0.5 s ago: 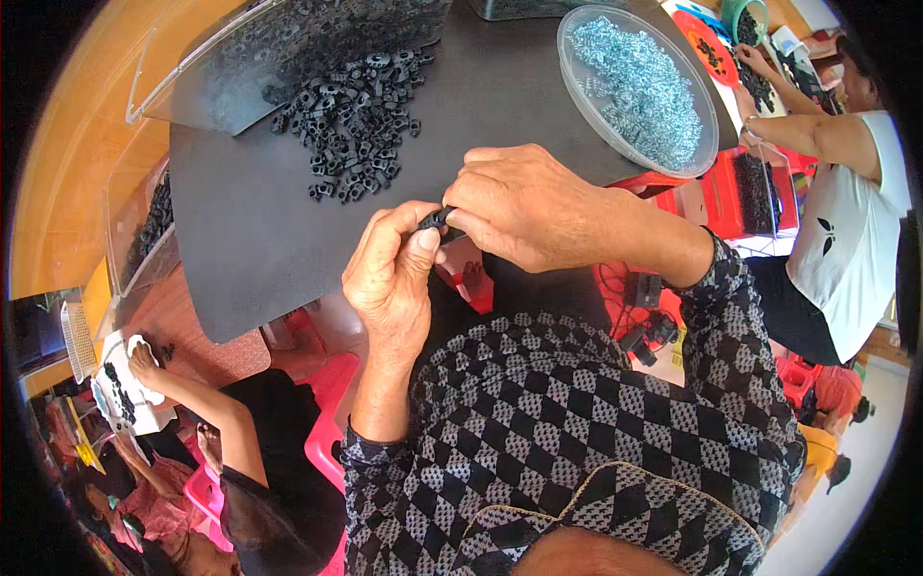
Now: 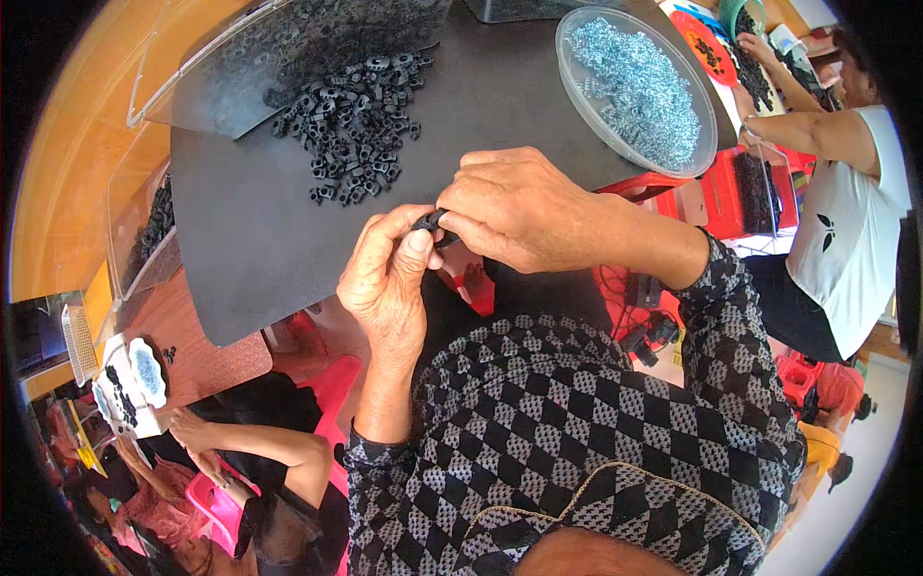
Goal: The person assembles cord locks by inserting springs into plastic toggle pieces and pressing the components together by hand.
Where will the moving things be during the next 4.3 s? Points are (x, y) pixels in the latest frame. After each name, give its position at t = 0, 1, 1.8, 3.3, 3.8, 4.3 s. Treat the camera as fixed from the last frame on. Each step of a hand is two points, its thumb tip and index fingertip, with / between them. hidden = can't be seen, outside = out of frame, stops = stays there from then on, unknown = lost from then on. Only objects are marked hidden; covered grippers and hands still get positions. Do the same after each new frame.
left hand: (429, 230)/(422, 207) (434, 233)/(425, 214) (419, 226)/(416, 204) (421, 221)/(415, 203) (418, 204)/(417, 190) (416, 210)/(425, 202)
right hand: (453, 234)/(474, 221) (458, 235)/(470, 222) (447, 221)/(460, 229) (451, 238)/(464, 217) (440, 220)/(451, 191) (440, 231)/(465, 207)

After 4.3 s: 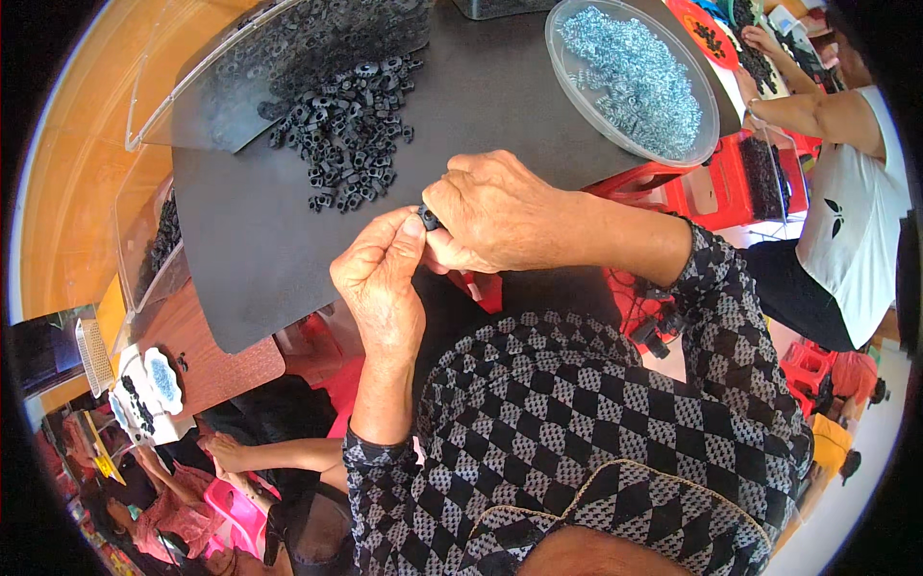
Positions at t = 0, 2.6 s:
black plastic cord lock: (430, 217) (386, 187)
left hand: (410, 216)/(420, 206) (384, 189)/(382, 174)
right hand: (437, 234)/(460, 209) (406, 148)/(419, 134)

